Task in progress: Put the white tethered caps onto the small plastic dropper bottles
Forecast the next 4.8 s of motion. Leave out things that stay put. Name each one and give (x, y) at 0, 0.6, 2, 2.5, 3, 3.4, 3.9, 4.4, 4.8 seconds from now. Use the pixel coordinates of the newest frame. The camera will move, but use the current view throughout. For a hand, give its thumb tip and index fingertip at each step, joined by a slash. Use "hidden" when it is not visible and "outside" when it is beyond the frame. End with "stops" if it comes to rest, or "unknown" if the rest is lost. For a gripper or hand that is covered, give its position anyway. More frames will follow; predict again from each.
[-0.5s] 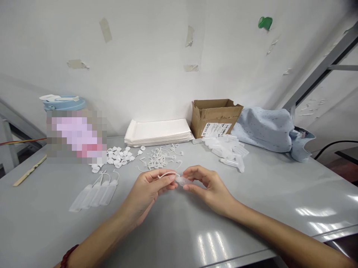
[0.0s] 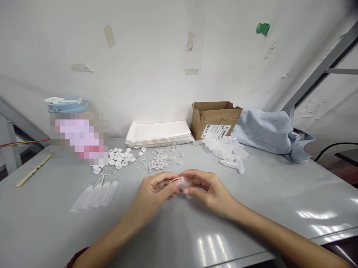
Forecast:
translucent dropper bottle: (186, 188) (184, 191) (121, 192) (119, 192) (120, 193) (120, 194) (117, 196) stops
white tethered cap: (181, 180) (179, 183) (125, 180) (122, 182) stops
left hand: (182, 181)/(183, 180) (181, 184)/(183, 190) (119, 201)/(125, 183) (117, 202)/(125, 183) (117, 203)/(123, 186) (121, 204)/(126, 186) (117, 205)/(122, 187) (118, 204)/(122, 190) (113, 204)/(120, 189)
right hand: (184, 190)/(179, 177) (181, 194)/(178, 184) (176, 200)/(174, 188) (178, 198)/(175, 188) (178, 195)/(176, 187) stops

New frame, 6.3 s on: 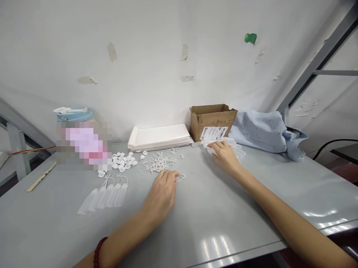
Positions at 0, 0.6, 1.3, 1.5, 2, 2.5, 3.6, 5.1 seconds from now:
translucent dropper bottle: hidden (192, 164) (186, 173) (187, 176) (185, 193) (183, 195) (188, 181) (147, 194)
white tethered cap: (180, 177) (179, 170) (176, 175) (177, 176) (177, 190) (180, 188) (187, 170) (147, 182)
left hand: (174, 181)/(181, 180) (175, 175)/(178, 179) (177, 172)/(176, 185) (178, 175)/(175, 188) (180, 188)/(171, 202) (183, 183)/(175, 200) (186, 187)/(188, 175) (146, 201)/(149, 185)
right hand: (216, 152)/(207, 147) (195, 168)/(197, 163) (191, 176)/(192, 172) (189, 181)/(190, 175) (187, 204)/(183, 192) (183, 201)/(178, 190) (185, 180)/(189, 173) (180, 194)/(178, 186)

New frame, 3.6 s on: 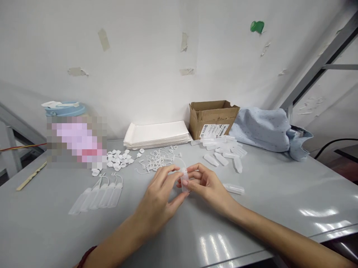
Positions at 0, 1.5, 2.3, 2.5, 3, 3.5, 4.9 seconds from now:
translucent dropper bottle: (185, 182) (141, 196) (122, 195) (121, 196) (121, 195) hidden (120, 197)
white tethered cap: (184, 170) (142, 183) (125, 184) (124, 185) (123, 185) hidden (125, 185)
translucent dropper bottle: (234, 189) (234, 189) (234, 189) (234, 189) (234, 189) (237, 199) (188, 180)
left hand: (184, 188)/(186, 176) (140, 202)/(145, 185) (118, 202)/(127, 184) (118, 204)/(126, 186) (121, 202)/(126, 186) (151, 169)/(153, 173) (166, 175)/(170, 174)
right hand: (182, 181)/(187, 174) (177, 196)/(175, 187) (178, 186)/(179, 183) (181, 181)/(181, 179) (204, 151)/(204, 150) (231, 193)/(228, 182) (189, 182)/(187, 178)

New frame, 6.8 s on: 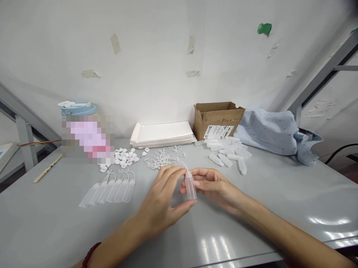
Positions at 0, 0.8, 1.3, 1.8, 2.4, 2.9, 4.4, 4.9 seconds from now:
translucent dropper bottle: (191, 188) (187, 191) (145, 186) (136, 190) stops
white tethered cap: (188, 175) (187, 177) (146, 174) (138, 179) (138, 181) (138, 180) hidden hidden
translucent dropper bottle: hidden hidden (214, 160) (214, 160) (214, 160) (214, 160) (211, 161) (207, 165)
left hand: (191, 196)/(190, 173) (188, 198)/(192, 179) (148, 195)/(150, 176) (136, 197)/(142, 179) (136, 201)/(140, 182) (137, 201)/(140, 181) (152, 167)/(154, 166) (156, 167)/(155, 170)
right hand: (194, 183)/(186, 178) (187, 187)/(180, 181) (183, 201)/(177, 184) (184, 195)/(179, 182) (186, 194)/(180, 182) (186, 193)/(181, 182) (210, 162)/(207, 158) (205, 164)/(203, 161)

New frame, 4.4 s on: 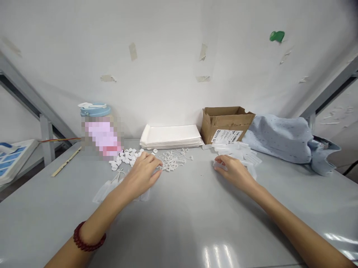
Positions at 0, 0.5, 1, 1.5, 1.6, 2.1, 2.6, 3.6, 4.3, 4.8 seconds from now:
translucent dropper bottle: (220, 165) (215, 168) (202, 175) (195, 184) (197, 182) (198, 181) (194, 188) (198, 184) (197, 189) (195, 189)
white tethered cap: hidden hidden (165, 162) (188, 181) (186, 180) (186, 178) (188, 181) (196, 176) (193, 179) (193, 179)
left hand: (161, 168)/(162, 167) (165, 168)/(164, 171) (166, 162)/(168, 165) (185, 180)/(188, 185) (184, 179)/(187, 184) (185, 179)/(185, 179) (188, 181)/(188, 179) (190, 194)/(204, 181) (196, 197)/(197, 182) (195, 197)/(196, 179)
right hand: (218, 167)/(215, 162) (213, 168)/(211, 164) (202, 177)/(200, 169) (198, 188)/(195, 171) (199, 183)/(196, 171) (198, 187)/(205, 182) (193, 197)/(201, 192) (195, 189)/(196, 177) (194, 190)/(196, 181) (192, 192)/(192, 185)

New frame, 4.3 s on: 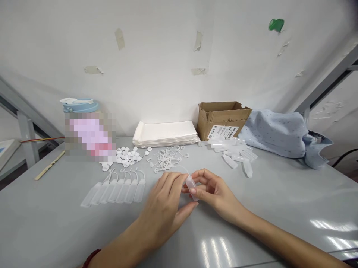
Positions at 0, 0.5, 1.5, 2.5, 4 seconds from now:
translucent dropper bottle: (192, 189) (191, 189) (164, 189) (147, 193) (146, 193)
white tethered cap: (189, 178) (188, 179) (164, 177) (149, 182) (149, 181)
left hand: (191, 197)/(193, 182) (190, 197)/(192, 179) (161, 198)/(167, 181) (138, 199)/(148, 188) (146, 164)/(153, 165)
right hand: (189, 191)/(192, 180) (187, 193)/(187, 185) (186, 196)/(185, 183) (188, 193)/(187, 183) (218, 153)/(216, 148)

